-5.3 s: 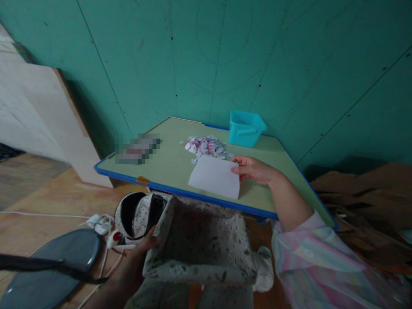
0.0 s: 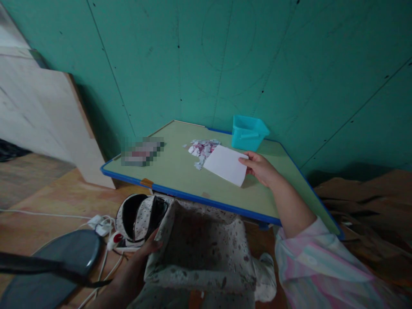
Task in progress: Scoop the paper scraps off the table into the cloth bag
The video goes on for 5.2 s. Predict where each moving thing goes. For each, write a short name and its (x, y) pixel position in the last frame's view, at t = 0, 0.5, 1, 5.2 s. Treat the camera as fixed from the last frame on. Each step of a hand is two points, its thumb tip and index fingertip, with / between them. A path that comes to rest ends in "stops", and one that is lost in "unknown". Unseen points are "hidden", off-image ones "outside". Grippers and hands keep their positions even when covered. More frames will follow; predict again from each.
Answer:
white paper sheet: (226, 165) (226, 165) (233, 166) (241, 148)
right hand: (239, 159)/(240, 159) (238, 160)/(239, 159) (243, 158)/(244, 157) (258, 144)/(256, 143)

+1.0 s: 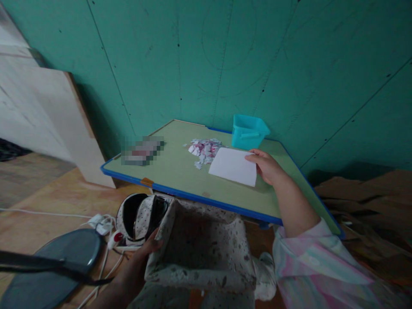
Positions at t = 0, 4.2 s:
white paper sheet: (234, 166) (242, 148)
left hand: (167, 240)/(173, 223) (167, 248)/(174, 223)
right hand: (244, 158)/(245, 157) (259, 143)/(256, 143)

